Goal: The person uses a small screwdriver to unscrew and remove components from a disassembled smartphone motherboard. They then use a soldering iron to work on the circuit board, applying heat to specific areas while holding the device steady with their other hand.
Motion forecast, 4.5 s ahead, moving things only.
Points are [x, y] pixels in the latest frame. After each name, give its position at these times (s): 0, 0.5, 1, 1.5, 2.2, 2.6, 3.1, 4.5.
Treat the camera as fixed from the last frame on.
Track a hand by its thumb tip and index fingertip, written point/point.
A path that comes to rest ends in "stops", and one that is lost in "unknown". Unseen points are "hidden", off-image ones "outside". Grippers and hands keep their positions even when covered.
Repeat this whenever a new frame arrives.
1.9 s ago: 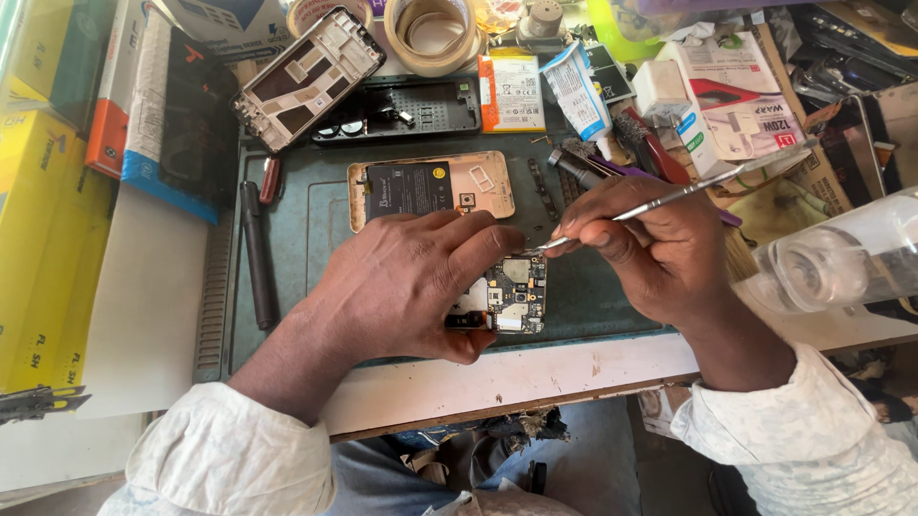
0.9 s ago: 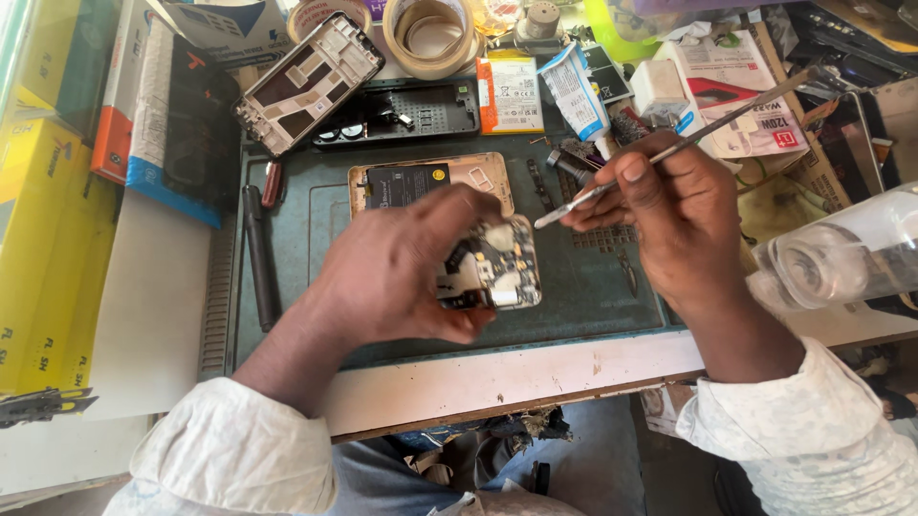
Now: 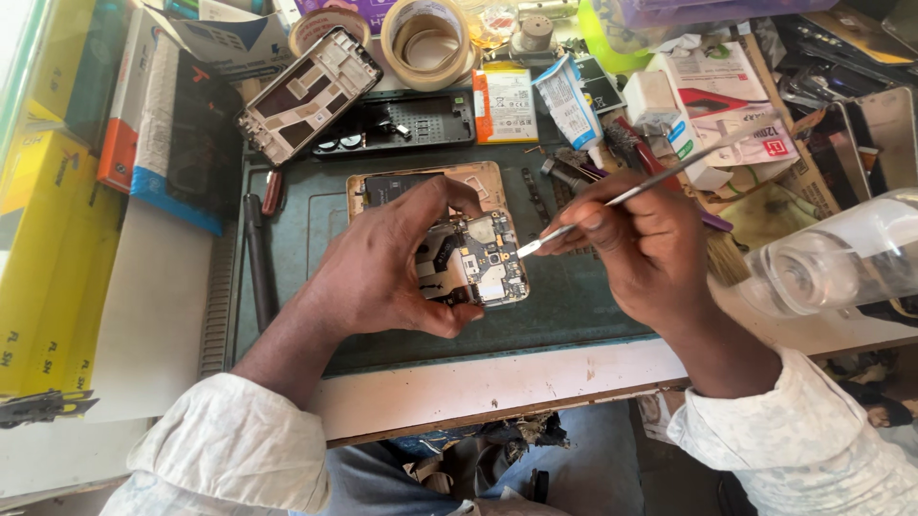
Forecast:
opened smartphone with exposed motherboard: [452, 265] [451, 267] [451, 266] [450, 266] [447, 268] [439, 275] [433, 277] [424, 291]
thin metal pry tool: [648, 183] [572, 192] [574, 192] [563, 201] [545, 209] [499, 235] [469, 251] [549, 243]
left hand: [466, 317]/[470, 218] [465, 315]/[469, 219] [466, 313]/[470, 219] [466, 315]/[467, 217] [468, 314]/[464, 216] [471, 285]/[453, 216] [447, 292]/[449, 220] [440, 304]/[449, 231]
right hand: [592, 215]/[575, 215] [570, 205]/[554, 221] [559, 210]/[544, 228] [563, 207]/[545, 227] [557, 210]/[545, 225] [562, 207]/[549, 223] [557, 214]/[546, 224] [609, 194]/[613, 223]

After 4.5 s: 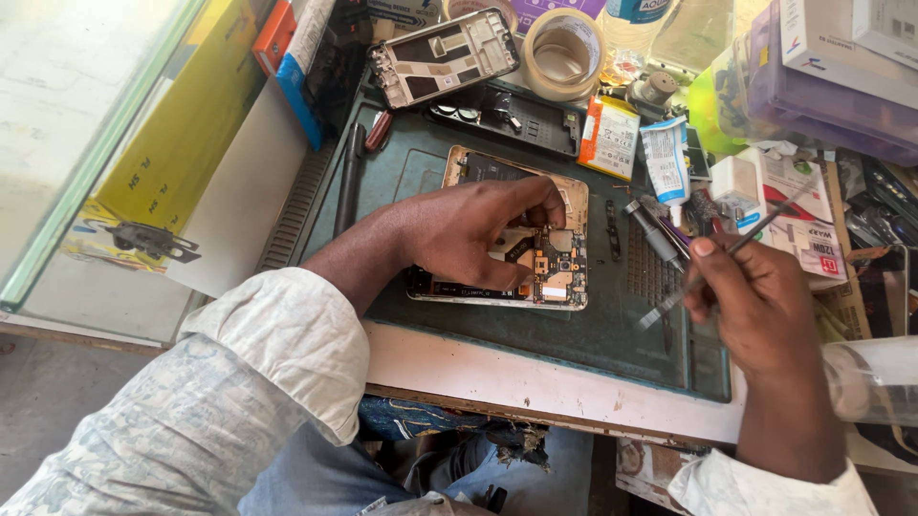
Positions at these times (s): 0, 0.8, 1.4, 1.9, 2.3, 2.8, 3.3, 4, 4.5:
opened smartphone with exposed motherboard: [509, 267] [506, 276] [504, 274] [505, 272] [530, 251] [538, 268] [567, 272] [564, 274] [556, 262]
thin metal pry tool: [732, 249] [647, 303] [640, 304] [639, 312] [667, 330] stops
left hand: [519, 284]/[555, 221] [518, 292]/[553, 235] [519, 292]/[554, 234] [519, 293]/[555, 232] [556, 269]/[588, 183] [574, 239]/[561, 230] [589, 282]/[582, 254] [584, 277]/[579, 253] [569, 244]/[560, 238]
right hand: [699, 245]/[689, 272] [623, 305]/[680, 335] [618, 306]/[671, 337] [615, 308]/[672, 339] [607, 285]/[604, 306] [597, 296]/[622, 325] [608, 284]/[605, 282] [615, 296]/[609, 285] [617, 298]/[604, 304]

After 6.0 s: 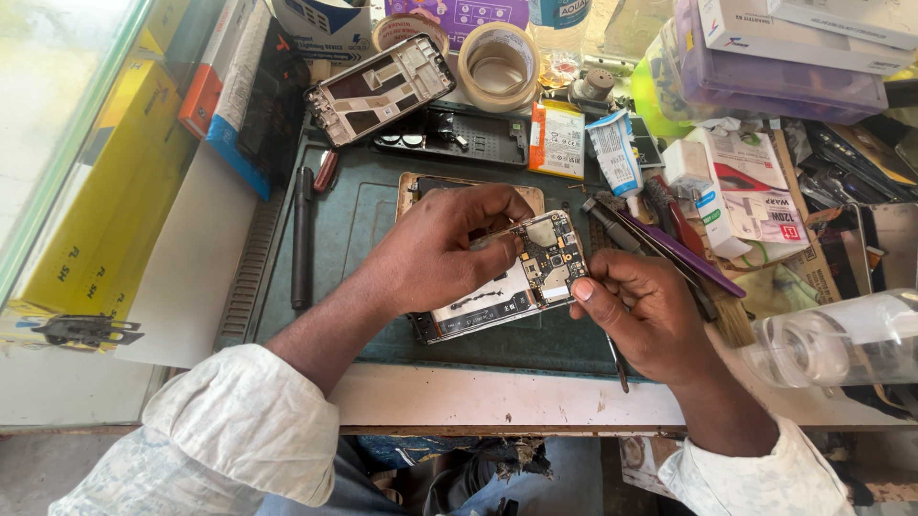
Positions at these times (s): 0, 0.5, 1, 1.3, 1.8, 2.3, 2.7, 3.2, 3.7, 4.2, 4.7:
opened smartphone with exposed motherboard: [499, 282] [504, 280] [523, 260] [532, 270] [542, 275] [533, 267] [527, 227] [470, 310] [463, 313] [452, 319] [465, 318]
small grey screwdriver: [620, 231] [620, 231] [620, 231] [620, 231] [620, 231] [620, 231] [620, 231] [620, 231] [620, 231] [628, 239] [637, 240]
left hand: [516, 249]/[524, 232] [527, 250]/[541, 228] [524, 228]/[526, 208] [533, 242]/[538, 216] [546, 275]/[554, 216] [534, 274]/[542, 198] [536, 230]/[521, 164] [470, 263]/[474, 257] [454, 269]/[461, 261] [440, 315]/[430, 262] [419, 349]/[455, 258]
right hand: [578, 290]/[578, 303] [584, 288]/[581, 300] [566, 295]/[565, 257] [580, 278]/[575, 248] [589, 280]/[590, 243] [579, 266]/[577, 262] [565, 297]/[567, 245] [585, 276]/[582, 254] [600, 297]/[621, 305] [629, 278]/[640, 291] [639, 265]/[655, 246]

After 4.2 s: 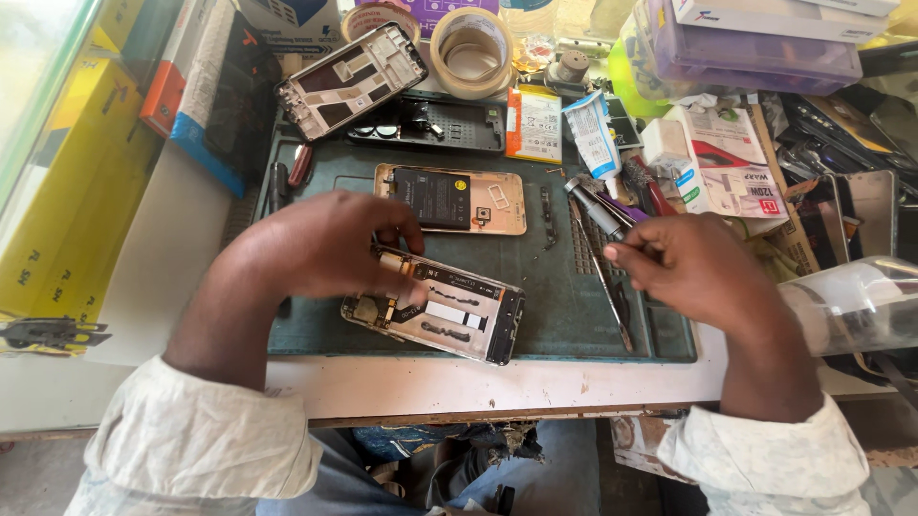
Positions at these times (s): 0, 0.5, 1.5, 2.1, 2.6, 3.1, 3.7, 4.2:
opened smartphone with exposed motherboard: [433, 305] [445, 303] [449, 299] [448, 305] [439, 317] [439, 317] [460, 295] [454, 303]
small grey screwdriver: [604, 215] [612, 215] [602, 213] [627, 189] [591, 259] [596, 244] [586, 237] [566, 261]
left hand: [420, 301]/[409, 249] [399, 335]/[432, 243] [416, 336]/[439, 245] [418, 273]/[421, 234] [463, 263]/[472, 243] [459, 261]/[445, 240] [414, 258]/[404, 220] [450, 274]/[449, 254]
right hand: [611, 257]/[623, 270] [619, 244]/[635, 223] [603, 236]/[621, 212] [636, 213]/[645, 204] [585, 277]/[596, 240] [600, 235]/[652, 154] [594, 250]/[624, 190] [565, 273]/[575, 220]

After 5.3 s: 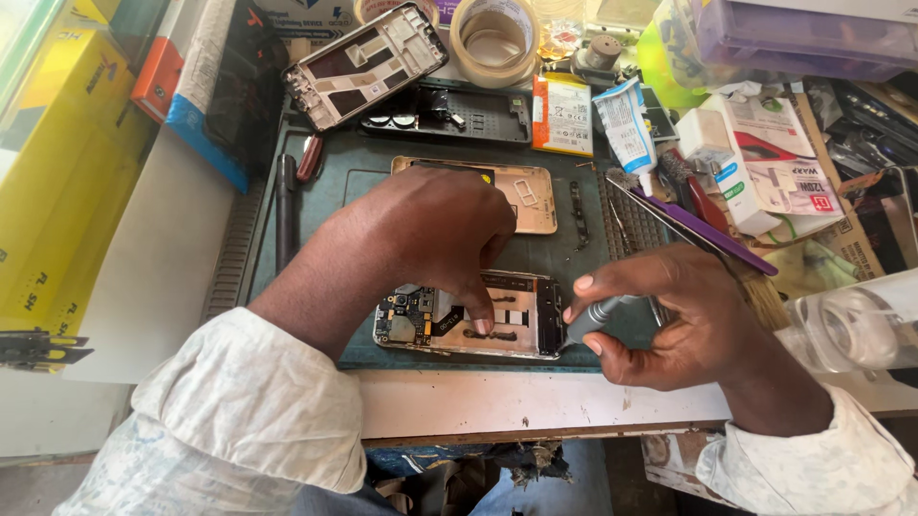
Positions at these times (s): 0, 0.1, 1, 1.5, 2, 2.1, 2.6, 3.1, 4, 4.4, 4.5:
small grey screwdriver: [591, 318] [593, 321] [589, 329] [590, 330] [586, 339] [593, 338] [593, 331] stops
right hand: [591, 336]/[593, 286] [588, 341]/[588, 295] [578, 347]/[600, 305] [578, 351]/[600, 306] [601, 358]/[587, 328] [593, 357]/[573, 317] [591, 376]/[590, 297] [593, 350]/[578, 303] [593, 329]/[571, 285] [612, 346]/[584, 290] [612, 314]/[573, 293]

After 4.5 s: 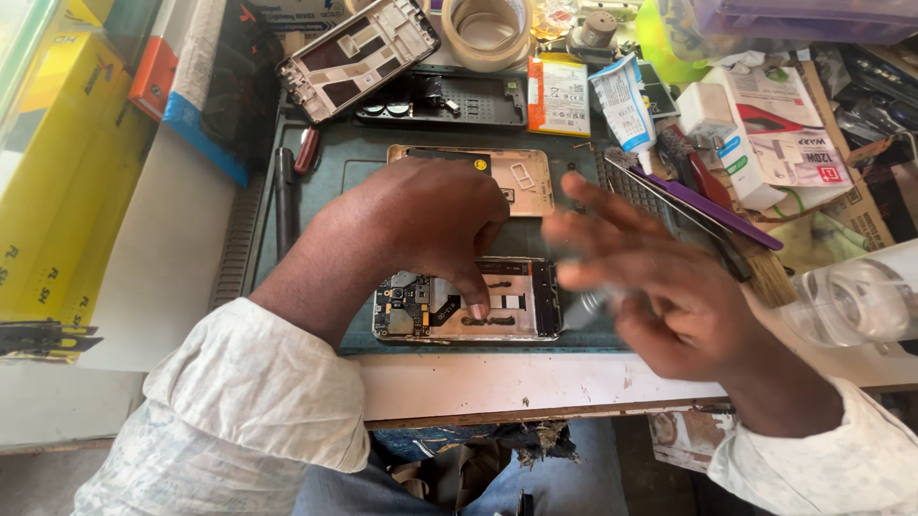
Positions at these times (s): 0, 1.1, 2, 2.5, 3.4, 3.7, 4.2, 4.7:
small grey screwdriver: [585, 307] [585, 300] [598, 285] [587, 295] [576, 302] [571, 302] [582, 298] [580, 315]
right hand: [606, 293]/[563, 274] [589, 311]/[560, 279] [594, 312]/[584, 224] [581, 320]/[567, 252] [571, 321]/[564, 259] [566, 325]/[559, 260] [575, 323]/[567, 257] [582, 361]/[566, 291]

